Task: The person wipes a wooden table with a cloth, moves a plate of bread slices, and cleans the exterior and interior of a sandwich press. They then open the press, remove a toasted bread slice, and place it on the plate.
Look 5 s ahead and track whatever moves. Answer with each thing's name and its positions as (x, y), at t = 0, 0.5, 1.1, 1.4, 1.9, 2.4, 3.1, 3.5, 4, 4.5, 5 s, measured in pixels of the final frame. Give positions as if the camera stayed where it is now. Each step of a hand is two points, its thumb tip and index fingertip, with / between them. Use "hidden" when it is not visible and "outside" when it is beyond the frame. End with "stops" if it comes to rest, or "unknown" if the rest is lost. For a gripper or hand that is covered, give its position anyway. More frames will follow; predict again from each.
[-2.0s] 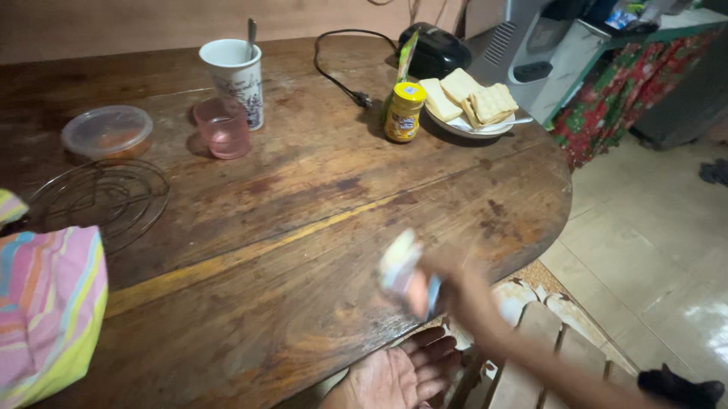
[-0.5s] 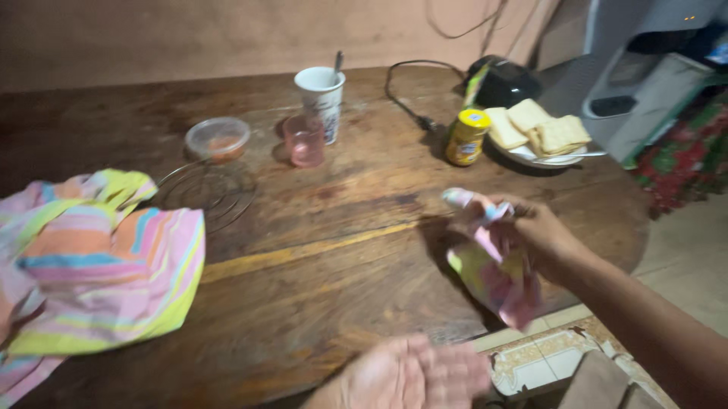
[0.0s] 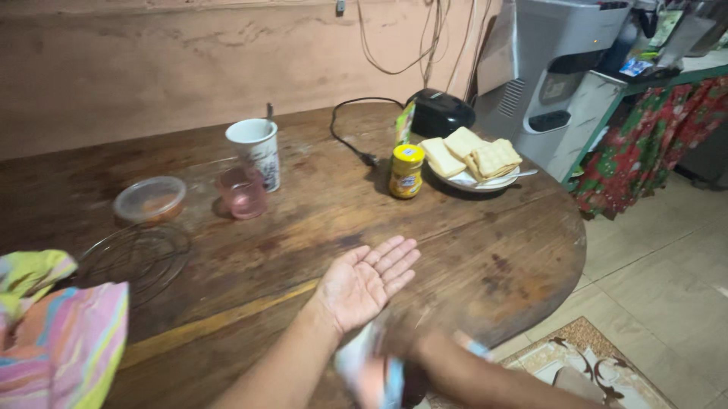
small pink and yellow striped cloth: (373, 369) (435, 274) (483, 237) (531, 205) (549, 179) (535, 131) (442, 106) (438, 112) (436, 101) (455, 101) (466, 99)
left hand: (368, 248)/(404, 238) (397, 218)/(429, 206) (419, 207)/(449, 197) (453, 201)/(483, 195) (492, 179)/(519, 176) (509, 170)/(534, 169) (496, 125)/(514, 121) (492, 122)/(510, 114) (489, 108)/(507, 99) (492, 102)/(506, 95) (473, 78)/(476, 69)
right hand: (411, 337)/(396, 321) (451, 254)/(444, 260) (503, 251)/(479, 229) (541, 218)/(531, 201) (561, 193)/(545, 179) (527, 106)/(525, 108) (432, 92)/(429, 99) (427, 102)/(419, 103) (444, 109)/(436, 107) (463, 106)/(451, 100) (466, 98)/(461, 98)

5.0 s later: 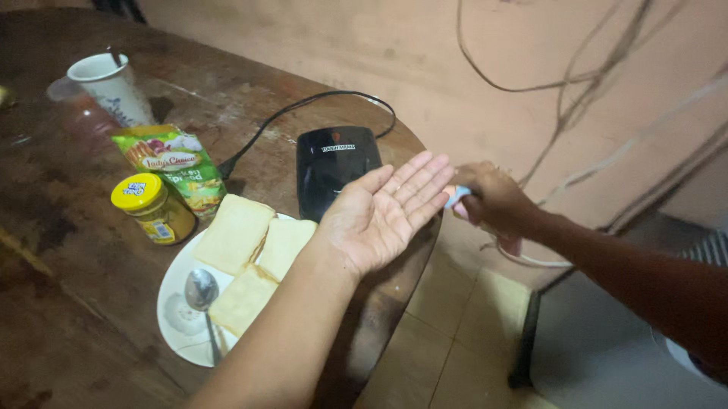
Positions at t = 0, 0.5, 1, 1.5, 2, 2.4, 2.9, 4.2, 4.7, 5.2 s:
small pink and yellow striped cloth: (458, 199) (420, 108) (396, 105) (321, 35) (355, 109) (360, 18) (422, 66) (404, 353) (361, 405) outside
left hand: (390, 167)/(429, 153) (422, 147)/(452, 137) (377, 130)/(407, 114) (300, 86)/(302, 66) (296, 69)/(313, 58) (377, 77)/(363, 83) (425, 61)/(383, 44) (439, 330)/(426, 289) (317, 305)/(338, 319) outside/(462, 403)
right hand: (462, 196)/(447, 190) (421, 96)/(403, 91) (385, 91)/(368, 102) (302, 23)/(290, 37) (347, 99)/(334, 107) (351, 9)/(346, 8) (401, 52)/(396, 56) (410, 357)/(396, 333) (371, 354)/(357, 342) outside

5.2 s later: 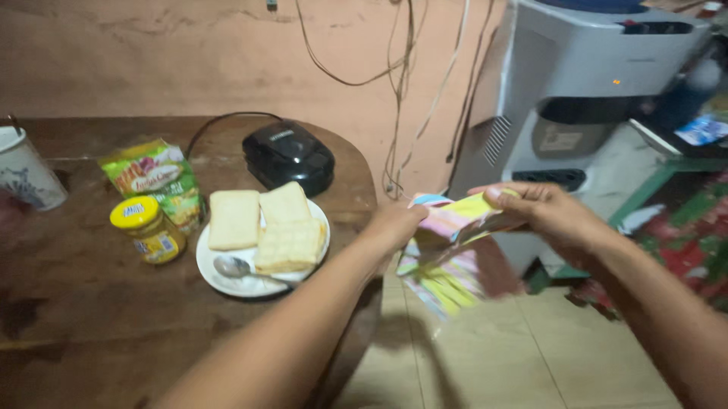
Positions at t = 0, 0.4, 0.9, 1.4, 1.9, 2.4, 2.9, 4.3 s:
small pink and yellow striped cloth: (457, 250) (518, 269) (517, 318) (574, 300) (545, 313) (490, 279) (498, 267) (463, 290)
left hand: (430, 208)/(436, 212) (528, 260)/(513, 217) (535, 219)/(543, 229) (480, 222)/(483, 217) (504, 272)/(501, 263) (476, 235)/(473, 236) (494, 240)/(507, 219) (430, 268)/(431, 276)
right hand: (492, 194)/(474, 201) (554, 180)/(536, 189) (603, 236)/(535, 254) (604, 267)/(601, 269) (545, 252)/(541, 261) (525, 279)/(492, 263) (532, 242)/(532, 213) (507, 275)/(486, 285)

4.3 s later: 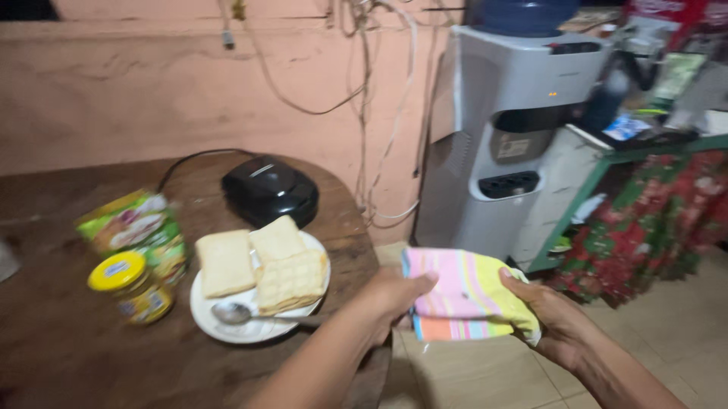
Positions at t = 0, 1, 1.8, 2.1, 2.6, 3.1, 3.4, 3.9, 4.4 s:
small pink and yellow striped cloth: (466, 295) outside outside stops
jar with yellow lid: (131, 289) (131, 289) (131, 289) (131, 289) (131, 289) (131, 289) (131, 289) (131, 289) (151, 273)
green sandwich spread pouch: (136, 231) (136, 231) (136, 231) (136, 231) (136, 231) (136, 231) (136, 231) (136, 231) (158, 223)
white plate of bread slices: (260, 283) (266, 281) (271, 274) (271, 274) (272, 274) stops
left hand: (436, 279)/(435, 286) (224, 301)/(238, 311) (226, 333)/(186, 311) (218, 317)/(178, 297) (234, 306)/(194, 288) (228, 314)/(194, 305) (250, 330)/(202, 325) (246, 328)/(232, 312) (171, 295)/(139, 289)
right hand: (504, 275)/(486, 287) outside (279, 196)/(285, 166) (294, 200)/(295, 178) (325, 196)/(328, 211) (302, 194)/(309, 209) (301, 192)/(309, 210) (313, 195)/(320, 210) (314, 201)/(309, 185)

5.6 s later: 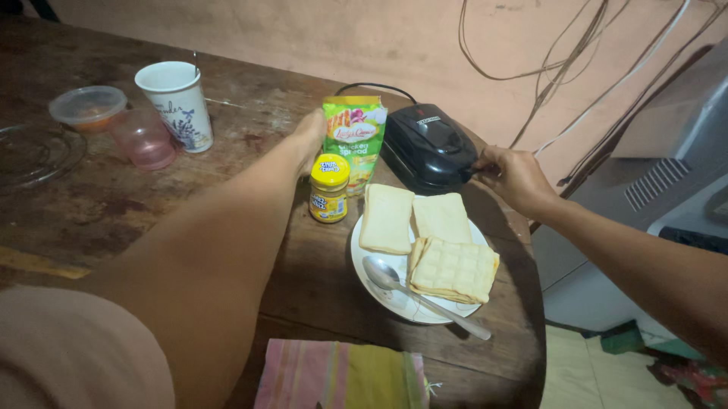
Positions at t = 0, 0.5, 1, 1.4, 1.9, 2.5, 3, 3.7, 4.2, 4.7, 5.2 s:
black sandwich press: (429, 148) (428, 150) (429, 149) (426, 143) (419, 136) (427, 134) stops
metal spoon: (421, 298) (421, 298) (421, 298) (421, 298) (421, 298) (421, 298) (412, 291) (490, 138) (484, 133) (470, 138) (448, 143)
small toasted bread slice: hidden hidden hidden (421, 149) (421, 149) (421, 149) (421, 149) (421, 149) (426, 144) (417, 143) (409, 135)
left hand: (334, 116)/(358, 121) (321, 111)/(344, 133) (290, 175)/(283, 174) (331, 254)/(325, 249) (338, 329)/(329, 307) (343, 375)/(337, 358) (321, 280)/(333, 275) (330, 323)/(305, 318) (336, 317)/(312, 306) (336, 319)/(314, 307) (388, 264)/(376, 243)
right hand: (479, 177)/(478, 166) (476, 178)/(479, 168) (491, 129)/(484, 123) (456, 39)/(461, 31) (427, 22)/(428, 20) (463, 207)/(457, 206) (444, 316)/(463, 320) (532, 121)/(520, 127) (520, 113)/(511, 118) (506, 122)/(498, 121) (481, 136)/(473, 135)

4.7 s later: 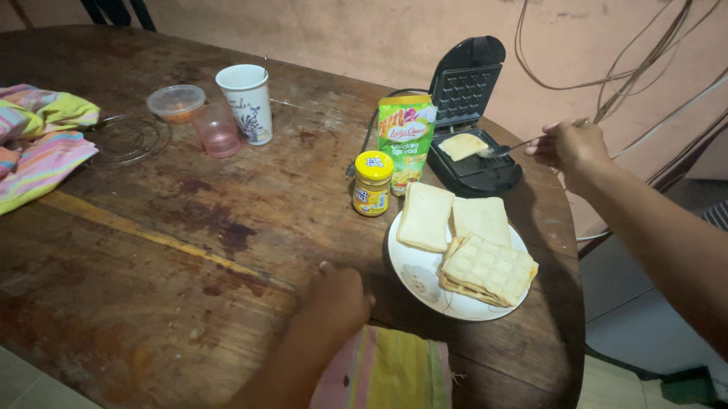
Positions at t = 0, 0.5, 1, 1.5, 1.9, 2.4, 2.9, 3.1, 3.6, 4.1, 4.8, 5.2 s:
small pink and yellow striped cloth: (382, 369) (382, 369) (382, 369) (382, 369) (382, 369) (382, 369) (382, 369) (382, 369) (382, 369) (395, 377) (380, 372) (434, 385)
metal spoon: (519, 145) (494, 149) (533, 151) (504, 220) (506, 190) (525, 133) (505, 121) (510, 126) (570, 205) (543, 228) (524, 221) (524, 221)
small toasted bread slice: (463, 147) (456, 139) (478, 136) (456, 224) (438, 202) (450, 212) (444, 213) (443, 215) (429, 222) stops
left hand: (371, 303)/(351, 291) (425, 255)/(415, 235) (434, 204)/(425, 156) (430, 225)/(423, 197) (414, 211)/(410, 207) (428, 196)/(440, 171) (442, 197)/(436, 192) (435, 201)/(422, 195) (383, 354)/(361, 280) (397, 372)/(377, 322) (389, 373)/(365, 310) (415, 375)/(407, 357)
right hand: (558, 129)/(549, 128) (530, 143)/(521, 142) (575, 153)/(562, 151) (547, 177)/(531, 193) (554, 145)/(534, 161) (552, 122)/(540, 127) (522, 126)/(511, 120) (518, 126)/(509, 123) (586, 226)/(571, 223) (543, 257)/(545, 239) (473, 154)/(482, 143) (502, 230)/(478, 228)

